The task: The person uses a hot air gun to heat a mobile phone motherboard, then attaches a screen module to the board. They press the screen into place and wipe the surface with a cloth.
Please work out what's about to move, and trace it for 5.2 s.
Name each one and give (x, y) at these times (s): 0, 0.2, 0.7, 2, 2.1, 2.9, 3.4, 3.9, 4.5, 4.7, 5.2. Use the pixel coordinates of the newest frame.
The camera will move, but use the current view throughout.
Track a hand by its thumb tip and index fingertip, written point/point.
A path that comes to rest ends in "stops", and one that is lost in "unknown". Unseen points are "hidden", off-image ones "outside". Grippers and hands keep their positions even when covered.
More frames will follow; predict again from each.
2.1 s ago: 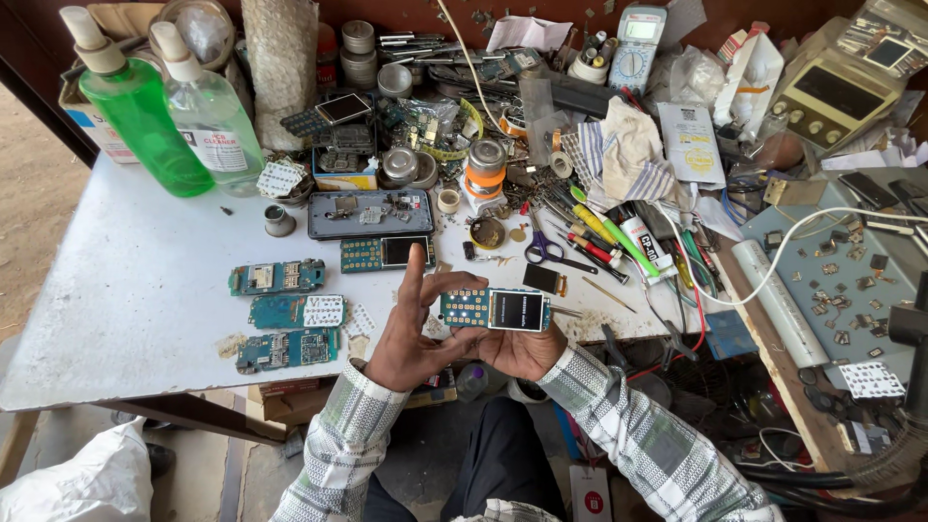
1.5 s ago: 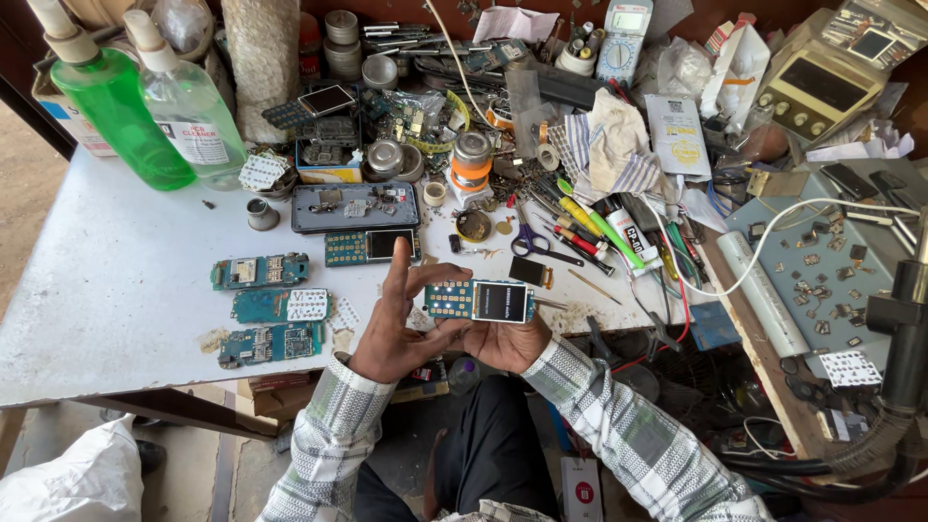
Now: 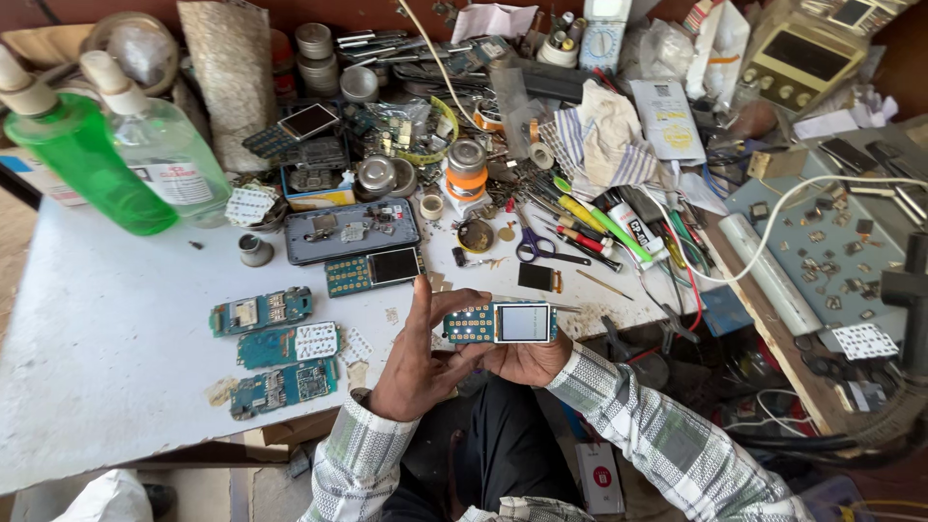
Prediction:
teal phone motherboard with white-framed screen: (499, 323) (500, 323) (496, 322) (495, 319) (496, 319) (495, 320) (494, 320) (493, 318) (490, 317) (491, 325) (512, 383)
left hand: (488, 349)/(419, 278) (489, 349)/(424, 279) (488, 353)/(464, 310) (487, 352)/(458, 302) (488, 352)/(458, 303) (487, 352)/(460, 304) (489, 354)/(461, 314) (487, 352)/(458, 315) (485, 351)/(467, 318) (481, 358)/(472, 326) (495, 419)/(509, 379)
right hand: (514, 310)/(474, 308) (516, 310)/(478, 302) (511, 315)/(474, 309) (513, 310)/(468, 309) (513, 310)/(468, 309) (509, 316)/(470, 310) (508, 315)/(469, 309) (508, 312)/(467, 308) (505, 309)/(463, 304) (512, 315)/(465, 308) (526, 364)/(501, 364)

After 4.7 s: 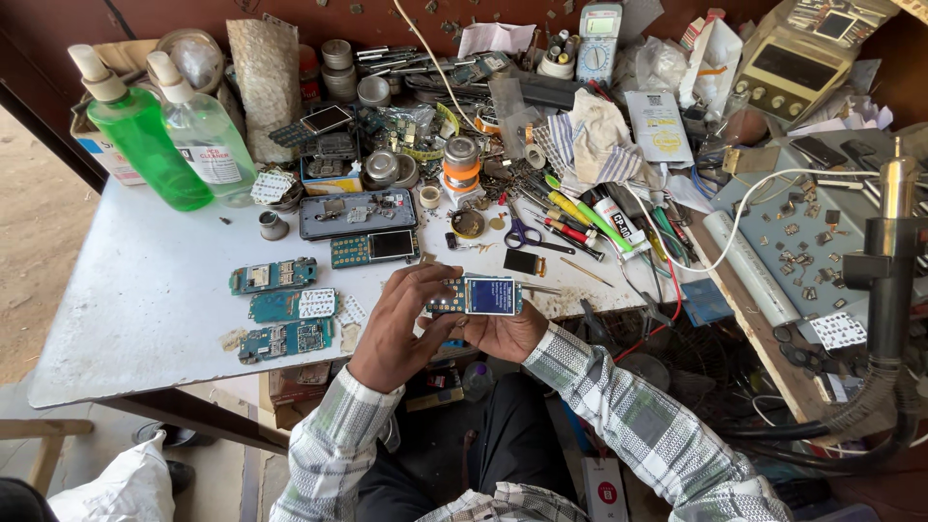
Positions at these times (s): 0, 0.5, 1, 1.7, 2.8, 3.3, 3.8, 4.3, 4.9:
teal phone motherboard with white-framed screen: (471, 296) (490, 353) (484, 365) (408, 331) (443, 345) (460, 353) stops
left hand: (459, 323)/(449, 289) (469, 379)/(479, 338) (467, 391)/(463, 350) (397, 354)/(402, 328) (462, 375)/(410, 327) (449, 366)/(447, 339) (451, 361)/(454, 348) (447, 366)/(444, 354) (433, 352)/(443, 342)
right hand: (493, 291)/(453, 285) (510, 343)/(486, 341) (509, 371)/(474, 364) (585, 296)/(562, 261) (457, 364)/(459, 339) (477, 355)/(482, 333) (479, 362)/(495, 329) (474, 358)/(479, 335) (477, 338)/(481, 301)

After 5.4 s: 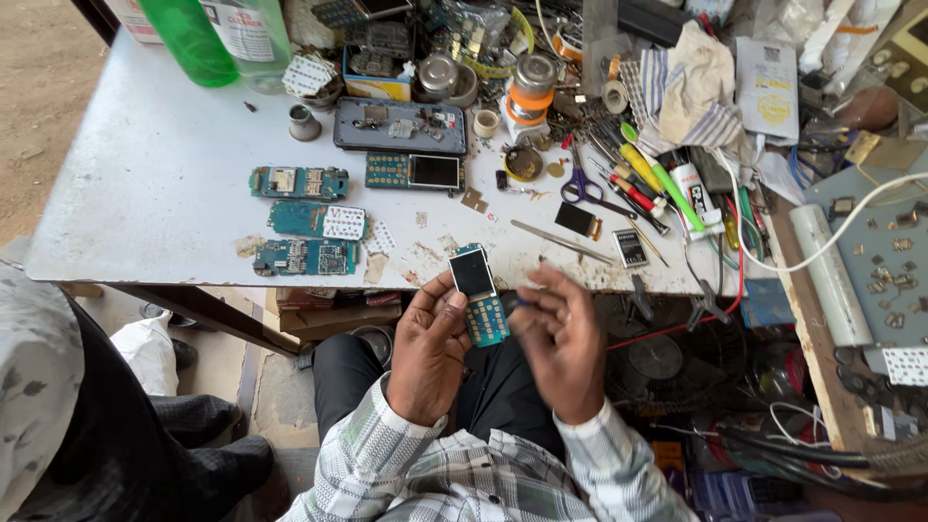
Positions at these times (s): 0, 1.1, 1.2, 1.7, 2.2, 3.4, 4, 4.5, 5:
teal phone motherboard with white-framed screen: (477, 294) (451, 246) stops
white cloth with blue stripes: (689, 90) (689, 90) (689, 90) (689, 90) (689, 90) hidden (573, 420) (463, 344) (433, 96)
left hand: (458, 297)/(463, 273) (401, 319)/(410, 293) (405, 319)/(411, 292) (405, 314)/(382, 274) (322, 316)/(327, 283) (404, 340)/(403, 314) (511, 382)/(515, 365) (402, 287)/(405, 236) outside
right hand: (513, 312)/(543, 264) (467, 278)/(507, 212) (467, 278)/(508, 208) (473, 271)/(505, 193) (699, 112)/(716, 91) unknown

